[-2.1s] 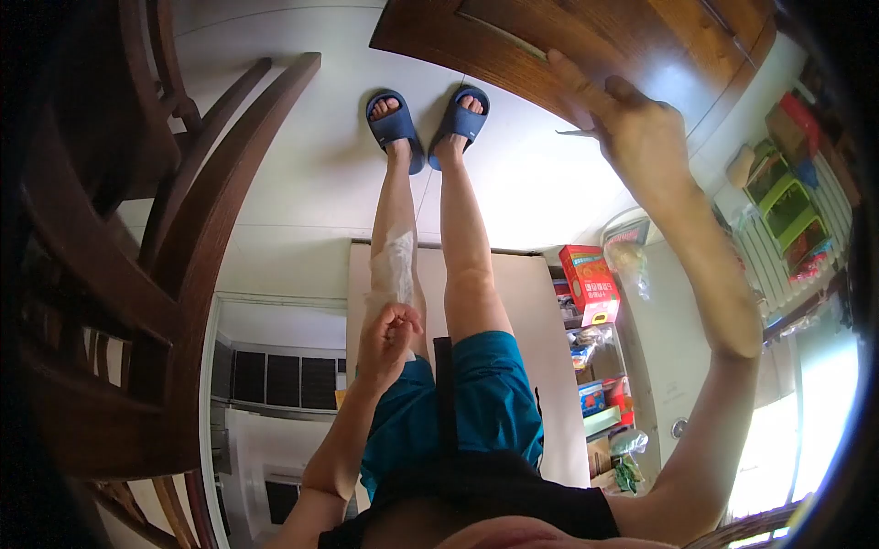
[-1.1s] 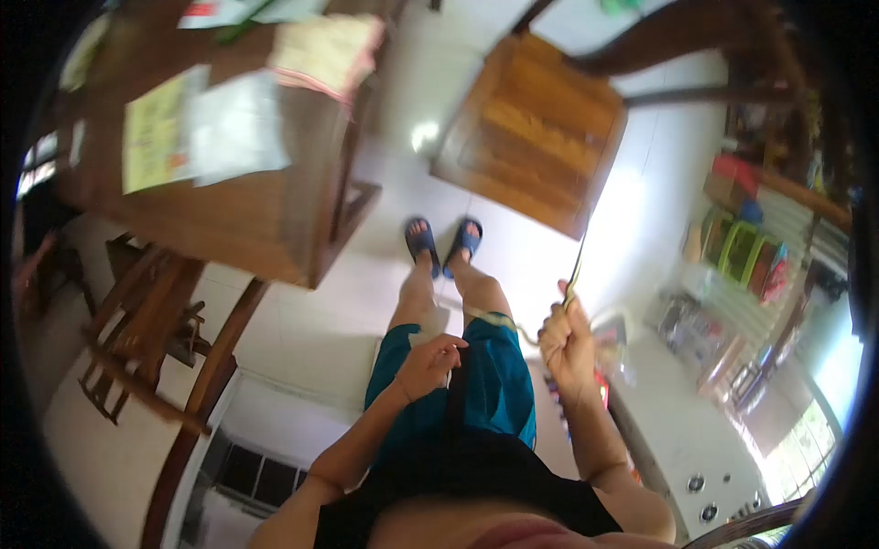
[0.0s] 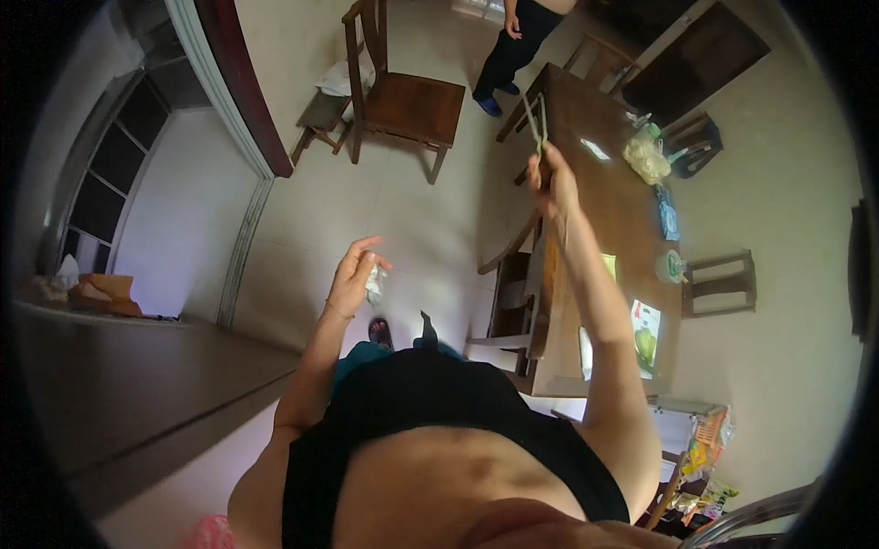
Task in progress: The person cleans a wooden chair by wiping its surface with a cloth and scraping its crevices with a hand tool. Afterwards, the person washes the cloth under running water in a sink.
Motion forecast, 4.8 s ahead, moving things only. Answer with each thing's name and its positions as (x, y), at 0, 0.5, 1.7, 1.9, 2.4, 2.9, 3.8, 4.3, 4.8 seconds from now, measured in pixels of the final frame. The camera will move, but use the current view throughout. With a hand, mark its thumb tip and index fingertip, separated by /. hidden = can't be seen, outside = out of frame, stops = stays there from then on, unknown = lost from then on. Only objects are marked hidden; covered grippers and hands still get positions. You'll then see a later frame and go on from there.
metal tong-like hand tool: (540, 140) (523, 30) hidden hidden hidden hidden hidden hidden hidden
soiled grey-white wiping cloth: (375, 281) (294, 218) (139, 90) (108, 97) (87, 146) (120, 140) (263, 93) (378, 288) (498, 348)
left hand: (374, 255)/(382, 240) (269, 203)/(269, 199) (124, 80)/(135, 75) (95, 89)/(104, 86) (79, 161)/(80, 159) (108, 147)/(111, 149) (306, 10)/(326, 48) (410, 277)/(415, 295) (509, 344)/(517, 358)
right hand: (552, 151)/(539, 146) (525, 26)/(531, 24) outside (125, 75)/(120, 80) (87, 137)/(89, 139) (120, 135)/(120, 130) (259, 141)/(285, 137) (383, 343)/(398, 317) (495, 389)/(484, 367)

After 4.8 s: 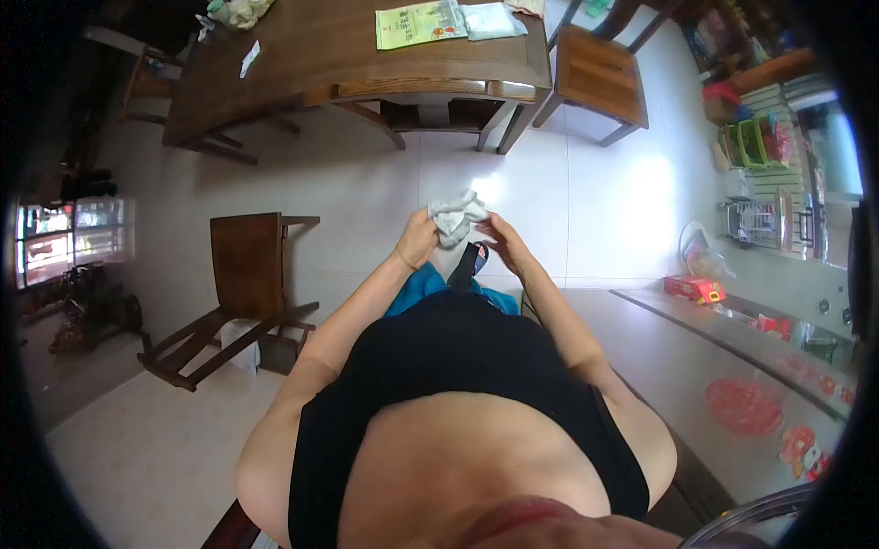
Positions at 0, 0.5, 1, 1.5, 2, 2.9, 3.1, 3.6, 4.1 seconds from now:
soiled grey-white wiping cloth: (456, 218) (536, 134) (596, 139) (577, 71) (563, 68) (538, 63) (539, 66) (531, 61) (536, 59)
clean white wiping cloth: (492, 21) (492, 21) (499, 21) (539, 51) (530, 51) (509, 39) (504, 44) (509, 33) (493, 9)
left hand: (450, 219)/(464, 205) (485, 110)/(495, 104) (488, 42)/(477, 32) (516, 64)/(518, 62) (513, 60)/(515, 60) (485, 40)/(486, 42) (467, 45)/(467, 47) (497, 30)/(494, 26) outside
right hand: (499, 212)/(477, 214) (559, 111)/(529, 121) (593, 118)/(589, 122) (570, 63)/(564, 55) (545, 67)/(536, 52) (527, 57)/(528, 44) (524, 54)/(525, 46) (523, 52)/(517, 31) (531, 45)/(525, 33)

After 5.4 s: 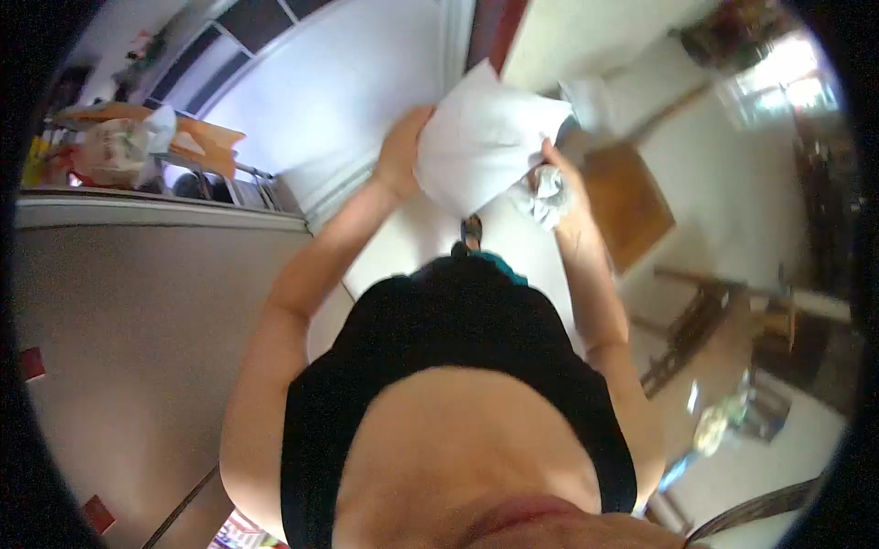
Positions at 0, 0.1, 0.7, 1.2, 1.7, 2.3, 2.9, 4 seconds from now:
soiled grey-white wiping cloth: (545, 195) (501, 135) (329, 31) (266, 8) (206, 40) (138, 90) (121, 145) (100, 296)
clean white wiping cloth: (483, 140) (438, 96) (277, 24) (234, 21) (156, 62) (114, 112) (90, 192) (83, 272)
left hand: (431, 119)/(449, 118) (388, 79)/(423, 84) (241, 30)/(258, 24) (210, 40)/(219, 34) (143, 75)/(146, 72) (100, 119)/(106, 117) (88, 197)/(90, 198) (81, 274)/(85, 275)
right hand: (544, 140)/(531, 151) (487, 80)/(475, 89) (300, 6)/(301, 13) outside/(246, 4) (184, 44)/(187, 48) (123, 97)/(128, 97) (111, 151)/(114, 154) (83, 296)/(89, 297)

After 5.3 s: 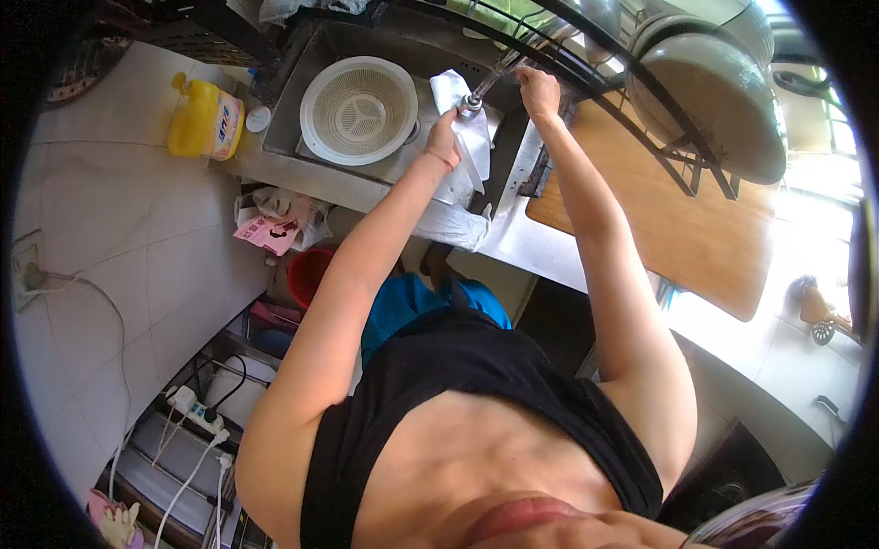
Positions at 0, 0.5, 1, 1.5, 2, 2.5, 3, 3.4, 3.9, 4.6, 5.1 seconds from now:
clean white wiping cloth: (466, 126) (451, 124) (441, 106) (437, 101) (428, 93) (454, 148) (473, 148) (488, 148) (400, 295) (378, 542) outside
left hand: (455, 106)/(473, 104) (431, 108)/(453, 104) (427, 79)/(451, 82) (435, 91)/(449, 88) (426, 85)/(435, 94) (459, 153)/(456, 124) (376, 179)/(381, 158) (387, 219)/(382, 203) (409, 387)/(385, 372) (384, 546)/(385, 544) outside
right hand: (522, 74)/(519, 70) (469, 109)/(463, 108) (453, 90)/(441, 92) (441, 102)/(450, 89) (516, 65)/(515, 65) (459, 124)/(445, 127) (475, 104)/(479, 118) (487, 141)/(487, 133) (392, 297)/(386, 281) (377, 543)/(373, 540) outside

